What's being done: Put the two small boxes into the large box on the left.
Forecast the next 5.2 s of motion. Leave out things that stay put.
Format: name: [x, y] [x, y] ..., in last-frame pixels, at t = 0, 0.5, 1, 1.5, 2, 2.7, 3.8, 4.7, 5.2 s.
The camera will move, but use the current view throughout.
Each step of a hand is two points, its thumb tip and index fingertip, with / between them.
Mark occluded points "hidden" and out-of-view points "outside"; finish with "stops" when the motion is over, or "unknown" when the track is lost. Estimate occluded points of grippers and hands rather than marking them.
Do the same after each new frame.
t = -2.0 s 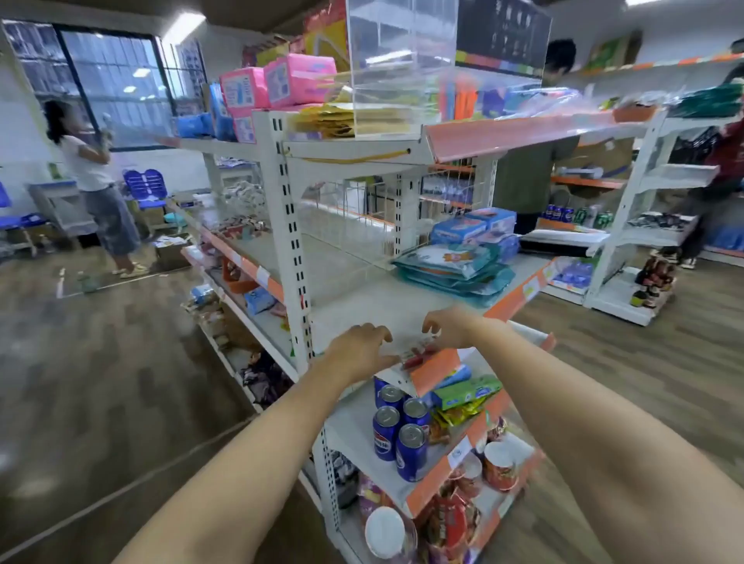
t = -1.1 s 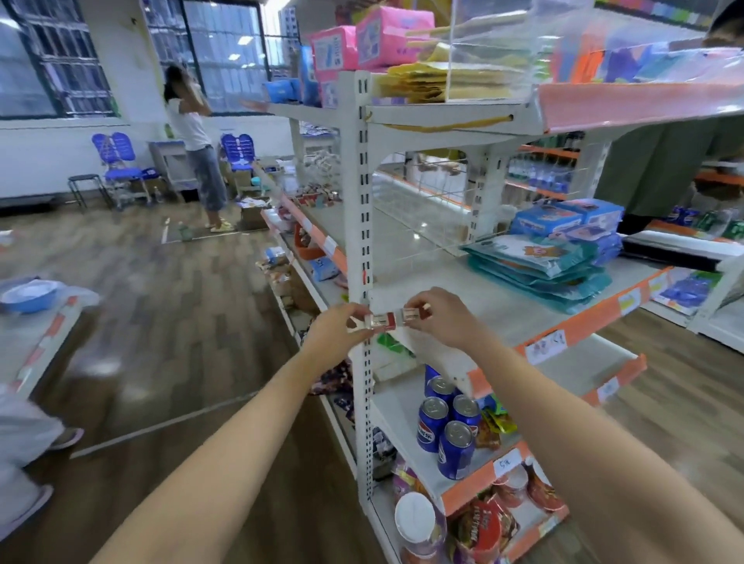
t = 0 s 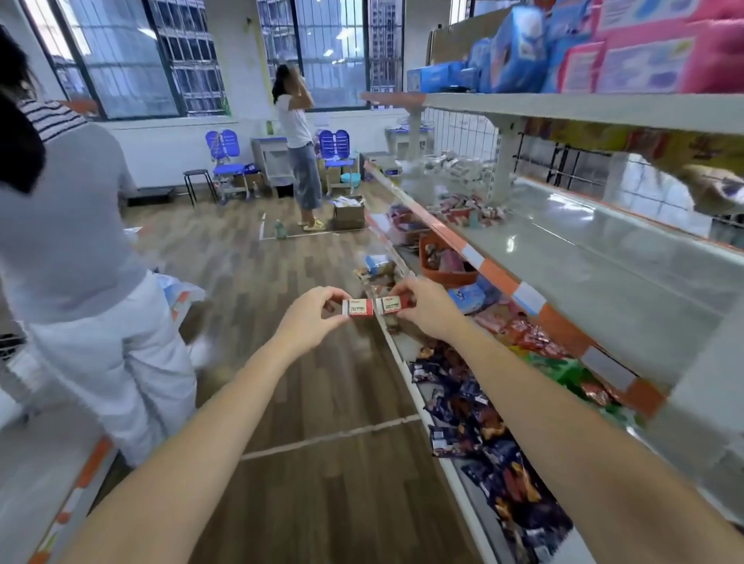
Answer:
small red and white eraser box: [358, 307] [339, 220] [324, 178] [335, 161] [338, 152] [357, 143] [373, 150] stops
small red and white eraser box: [392, 305] [361, 226] [343, 183] [347, 165] [350, 153] [367, 145] [375, 158] [373, 165] [373, 165]
left hand: [348, 316]/[350, 299] [332, 227]/[334, 217] [318, 185]/[320, 177] [331, 167]/[333, 161] [337, 156]/[337, 152] [355, 147]/[356, 144] [372, 154]/[375, 150] stops
right hand: [398, 312]/[392, 292] [362, 228]/[359, 220] [344, 185]/[344, 180] [347, 168]/[347, 162] [349, 155]/[351, 150] [366, 146]/[367, 142] [372, 157]/[375, 155] [373, 162]/[373, 162] [385, 154]/[385, 157]

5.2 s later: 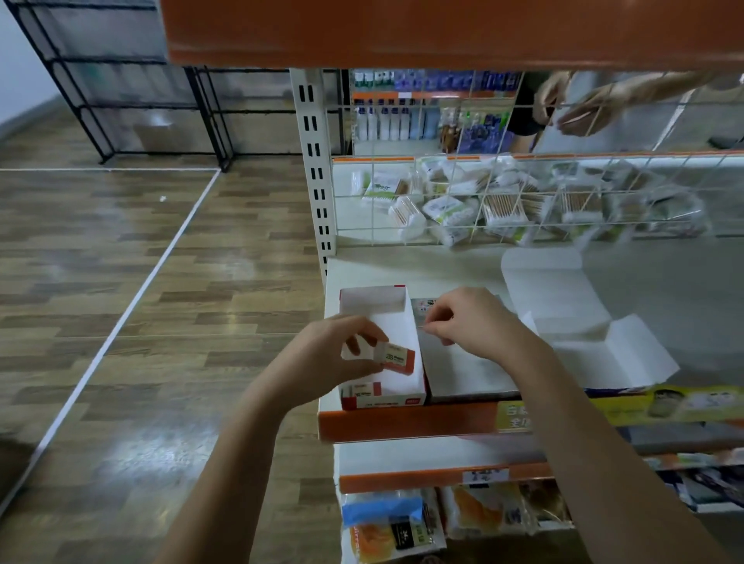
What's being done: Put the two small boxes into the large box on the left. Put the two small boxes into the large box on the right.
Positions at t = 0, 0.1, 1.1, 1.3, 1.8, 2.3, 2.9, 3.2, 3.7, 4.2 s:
small red and white eraser box: [396, 358] [397, 364] [406, 380] stops
left hand: [381, 362]/[388, 337] [385, 364]/[392, 339] [397, 378]/[396, 360] [398, 374]/[395, 366] [395, 385]/[398, 375] [427, 321]/[426, 319] outside/[733, 321] outside outside outside
right hand: [425, 322]/[425, 329] [418, 330]/[427, 339] [414, 331]/[418, 338] [414, 330]/[418, 338] [421, 333]/[422, 345] [439, 312]/[436, 317] outside outside outside outside

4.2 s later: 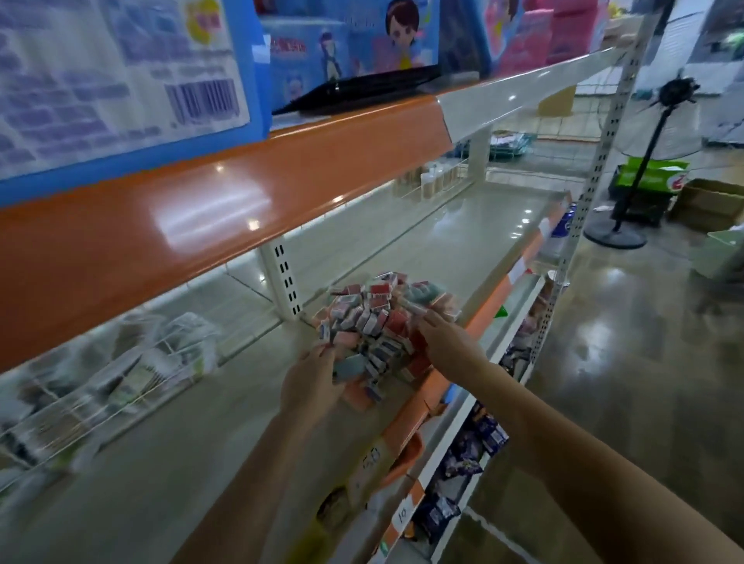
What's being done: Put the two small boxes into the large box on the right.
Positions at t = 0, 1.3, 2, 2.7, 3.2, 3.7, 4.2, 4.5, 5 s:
small light blue eraser box: [349, 369] outside hidden hidden hidden hidden hidden hidden hidden
left hand: [348, 372]/[341, 349] outside unknown
right hand: [432, 335]/[411, 316] [133, 546]/[115, 556] unknown

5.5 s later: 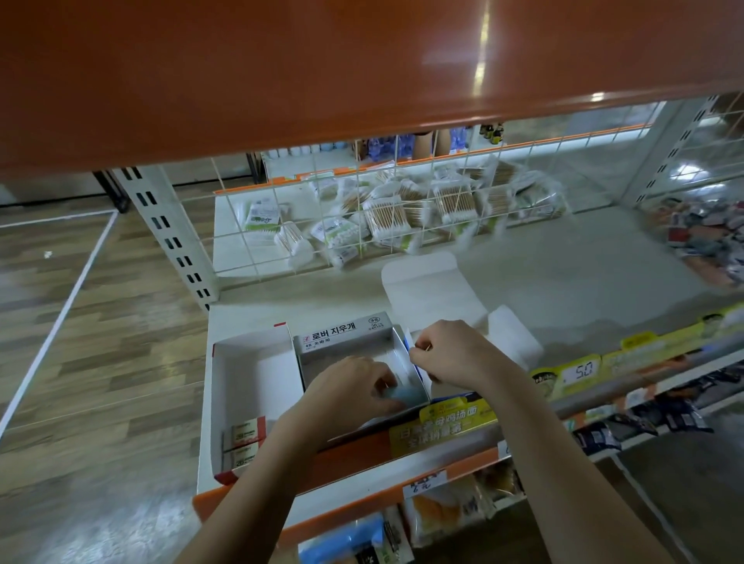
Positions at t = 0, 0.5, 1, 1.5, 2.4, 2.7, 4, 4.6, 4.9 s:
small blue and white eraser box: hidden hidden hidden hidden hidden [730, 246] [653, 288] [467, 430] [363, 432]
small red and white eraser box: hidden hidden hidden hidden hidden hidden [688, 279] [535, 385] [420, 377]
left hand: [408, 396]/[397, 379] [403, 389]/[404, 388] [431, 319]/[425, 315] [673, 323]/[663, 293] outside [742, 250]/[730, 238] [641, 283]/[646, 281] [458, 427]/[448, 432] [349, 431]/[344, 437]
right hand: [418, 351]/[434, 360] [424, 355]/[437, 357] [446, 321]/[448, 312] [674, 323]/[676, 289] outside outside [682, 289]/[685, 272] [530, 389]/[528, 376] [424, 376]/[419, 365]

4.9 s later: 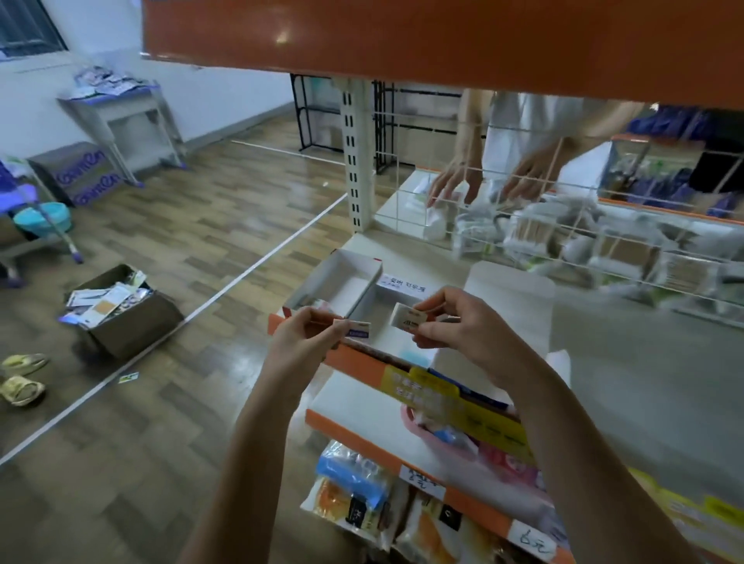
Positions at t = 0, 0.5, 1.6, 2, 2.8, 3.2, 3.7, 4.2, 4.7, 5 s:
small blue and white eraser box: [355, 330] [309, 273] [318, 267] [399, 280] [527, 395] [526, 407] [524, 417] stops
small red and white eraser box: [409, 320] [339, 291] [337, 311] stops
left hand: [346, 321]/[342, 322] [305, 268]/[300, 269] [318, 263]/[315, 264] [403, 271]/[403, 271] [528, 380]/[522, 379] [530, 395]/[525, 391] [525, 405]/[520, 403] [649, 382]/[652, 367] outside outside
right hand: [418, 327]/[417, 315] [334, 290]/[342, 284] [343, 286]/[346, 283] [469, 312]/[468, 311] [563, 369]/[565, 359] [559, 377]/[560, 366] [561, 378]/[562, 367] [643, 380]/[659, 367] outside outside

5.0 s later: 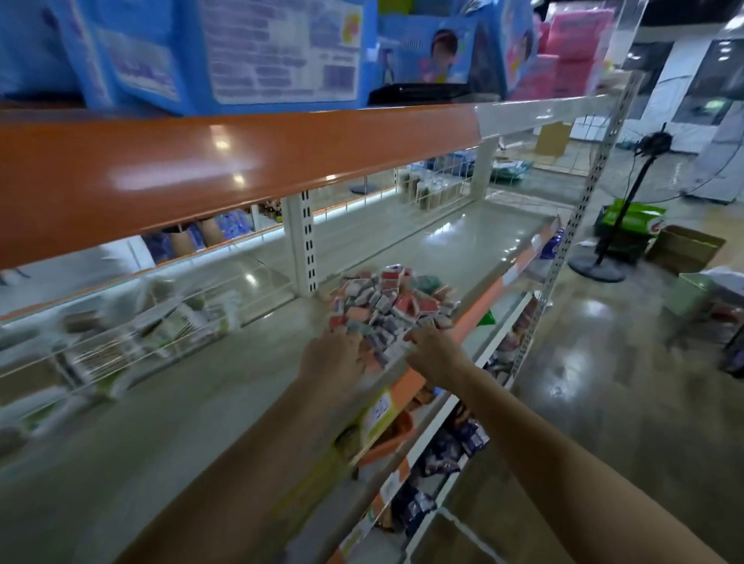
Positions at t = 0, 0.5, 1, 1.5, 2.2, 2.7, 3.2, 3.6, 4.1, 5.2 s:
small light blue eraser box: hidden hidden [344, 303] [275, 366] outside outside outside outside outside outside
small blue and white eraser box: hidden hidden [407, 322] [315, 356] outside outside outside outside outside outside
left hand: [361, 351]/[356, 334] [345, 327]/[362, 302] [358, 334]/[356, 311] [279, 369]/[273, 352] outside outside outside outside outside outside
right hand: [409, 353]/[407, 337] [393, 328]/[399, 315] [399, 327]/[397, 313] [325, 360]/[315, 350] outside outside outside outside outside outside

